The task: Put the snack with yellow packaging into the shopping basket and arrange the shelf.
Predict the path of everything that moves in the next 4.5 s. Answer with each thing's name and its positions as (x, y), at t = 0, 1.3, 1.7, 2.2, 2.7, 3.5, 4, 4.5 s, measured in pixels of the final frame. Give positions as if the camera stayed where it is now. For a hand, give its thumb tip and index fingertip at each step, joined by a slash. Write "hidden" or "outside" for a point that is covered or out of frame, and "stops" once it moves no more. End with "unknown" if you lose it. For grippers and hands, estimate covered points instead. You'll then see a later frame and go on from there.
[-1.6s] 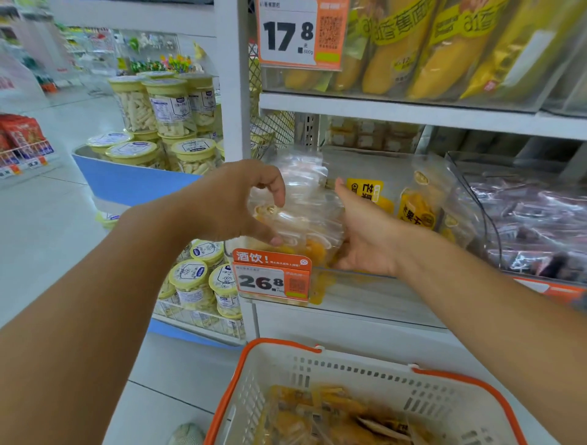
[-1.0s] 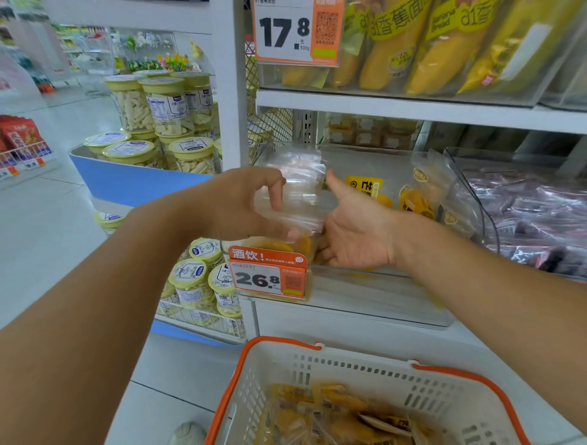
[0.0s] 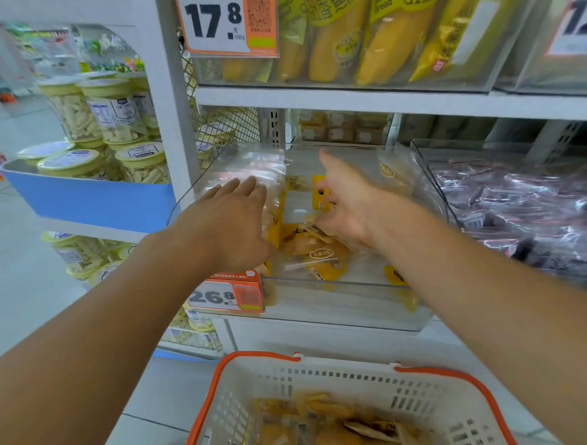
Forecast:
clear-backed yellow dried mango packet: hidden (308, 242) (394, 321) outside hidden hidden hidden hidden
yellow dried mango packet: (321, 193) (336, 184) hidden hidden hidden (312, 190) (316, 197) (299, 201)
yellow dried mango packet: (393, 176) (393, 176) (393, 176) (393, 176) (393, 176) (393, 176) (393, 176) (360, 206)
left hand: (272, 240)/(264, 176) (323, 212)/(303, 216) (399, 339)/(398, 332) (302, 228)/(290, 200) (270, 235)/(227, 187) (302, 194)/(305, 176) (316, 194)/(325, 184) (299, 191)/(313, 169)
right hand: (318, 154)/(310, 185) (362, 156)/(351, 157) (351, 212)/(341, 210) (291, 271)/(318, 272) (278, 260)/(262, 264) (341, 173)/(356, 178) (330, 183)/(332, 175) (368, 195)/(342, 186)

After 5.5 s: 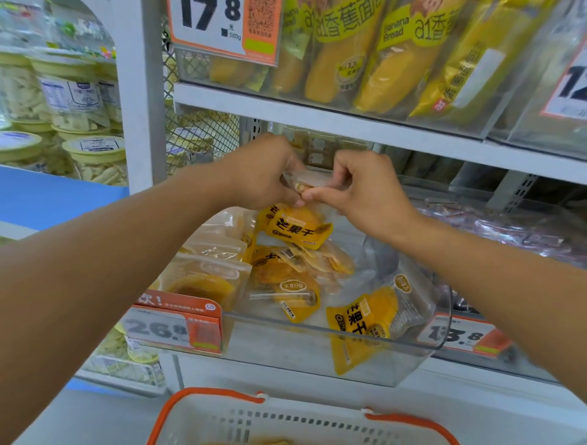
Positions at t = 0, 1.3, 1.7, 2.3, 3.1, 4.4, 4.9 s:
yellow dried mango packet: (299, 220) (287, 224) (282, 229) (281, 222) (306, 214) stops
yellow dried mango packet: (330, 259) (330, 259) (330, 259) (330, 259) (326, 262) (296, 249) (312, 248)
yellow dried mango packet: (374, 317) (374, 317) (374, 317) (374, 317) (374, 317) (374, 317) (343, 271)
left hand: (304, 208)/(302, 201) (276, 206)/(281, 195) (274, 195)/(276, 174) (281, 196)/(273, 161) (273, 295)/(302, 211) (285, 206)/(268, 216) (322, 227)/(305, 242)
right hand: (299, 195)/(337, 190) (292, 237)/(307, 196) (275, 234)/(293, 226) (284, 222)/(309, 215) (350, 265)/(336, 261) (394, 275)/(396, 271) (361, 217)/(366, 219)

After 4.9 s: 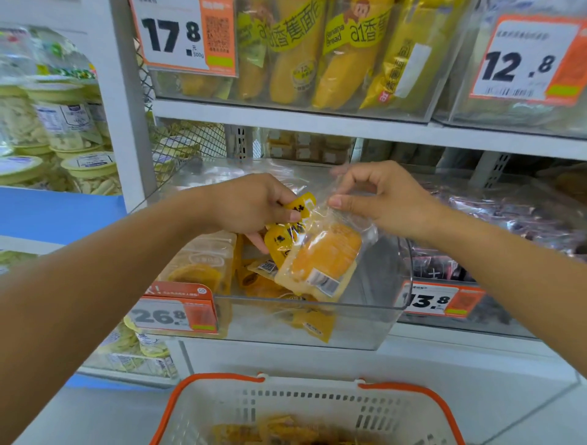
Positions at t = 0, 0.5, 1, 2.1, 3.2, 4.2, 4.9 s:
yellow dried mango packet: (286, 233) (286, 292) (269, 230) (252, 225) (253, 225) hidden hidden
yellow dried mango packet: (324, 254) (345, 289) (317, 240) (283, 226) (277, 230) (246, 236) (246, 236)
yellow dried mango packet: (266, 271) (266, 271) (266, 271) (266, 271) (266, 271) (296, 274) (286, 233)
left hand: (298, 216)/(285, 231) (306, 262)/(283, 258) (290, 194)/(262, 204) (278, 212)/(249, 165) (252, 192)/(270, 183) (276, 222)/(285, 198) (276, 228)/(284, 204)
right hand: (331, 203)/(337, 204) (333, 253)/(336, 247) (331, 212)/(340, 212) (269, 213)/(278, 205) (266, 216)/(296, 210) (285, 272)/(296, 247) (304, 219)/(306, 222)

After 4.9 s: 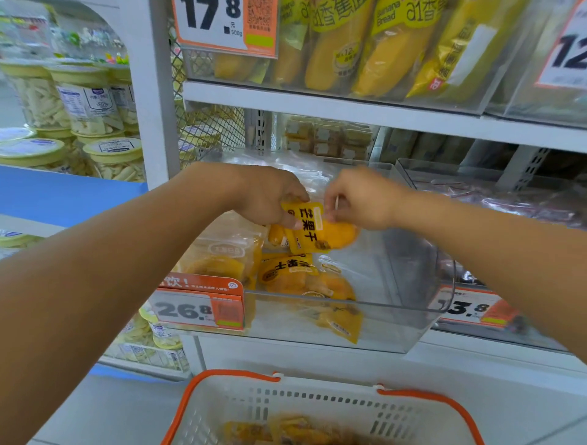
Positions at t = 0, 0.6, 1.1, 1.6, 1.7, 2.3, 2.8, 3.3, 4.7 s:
yellow dried mango packet: (319, 228) (306, 231) (295, 225) (291, 223) (290, 223) (293, 225) (287, 220) (284, 231) hidden
bunch of yellow dried mango packets: (307, 286) (307, 286) (307, 286) (307, 286) (307, 286) (305, 287) (328, 274) (329, 246) (297, 242)
left hand: (302, 223)/(309, 199) (282, 205)/(279, 207) (293, 198)/(287, 189) (280, 201)/(276, 180) (279, 202)/(278, 179) (276, 197)/(279, 174) (264, 193)/(285, 197) (315, 262)/(297, 199) (278, 192)/(278, 194)
right hand: (330, 215)/(332, 218) (350, 252)/(340, 231) (299, 192)/(293, 183) (329, 193)/(320, 186) (329, 200)/(321, 192) (319, 297)/(320, 265) (307, 260)/(323, 253) (333, 216)/(333, 223) (292, 222)/(287, 210)

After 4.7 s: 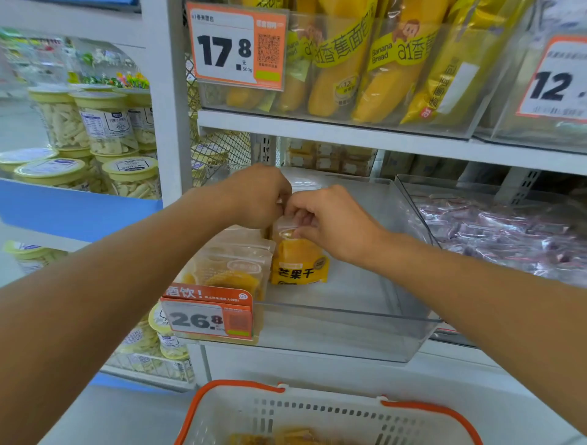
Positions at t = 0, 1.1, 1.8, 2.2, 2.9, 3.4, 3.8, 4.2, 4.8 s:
bunch of yellow dried mango packets: (301, 255) (296, 258) (294, 254) (294, 248) (295, 249) (313, 263) (306, 259) (298, 259) (295, 249)
left hand: (284, 207)/(283, 210) (286, 229)/(282, 205) (274, 211)/(272, 207) (282, 234)/(294, 184) (286, 223)/(286, 181) (322, 228)/(318, 209) (303, 271)/(300, 248) (328, 222)/(304, 227) (284, 220)/(288, 208)
right hand: (296, 236)/(292, 225) (343, 169)/(305, 200) (301, 284)/(308, 239) (283, 272)/(316, 238) (281, 259)/(323, 227) (354, 236)/(372, 200) (325, 294)/(315, 248) (306, 258)/(313, 269) (292, 266)/(305, 224)

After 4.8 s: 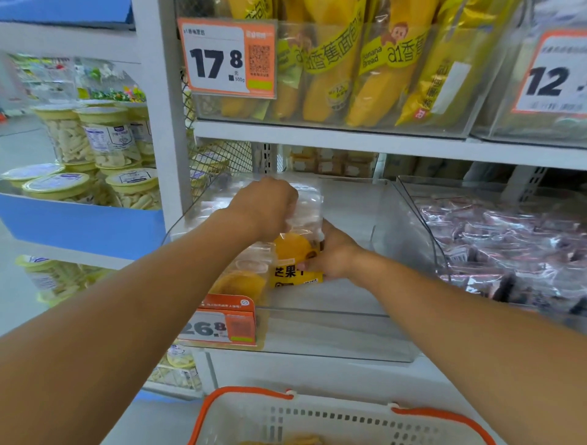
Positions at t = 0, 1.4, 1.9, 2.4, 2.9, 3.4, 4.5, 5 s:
left hand: (285, 226)/(288, 214) (297, 214)/(291, 186) (278, 216)/(280, 184) (286, 212)/(280, 181) (299, 211)/(296, 191) outside outside (287, 416)/(317, 354)
right hand: (294, 272)/(306, 229) (296, 272)/(320, 248) (298, 281)/(316, 244) (294, 286)/(318, 245) (317, 262)/(348, 231) outside outside (438, 437)/(444, 431)

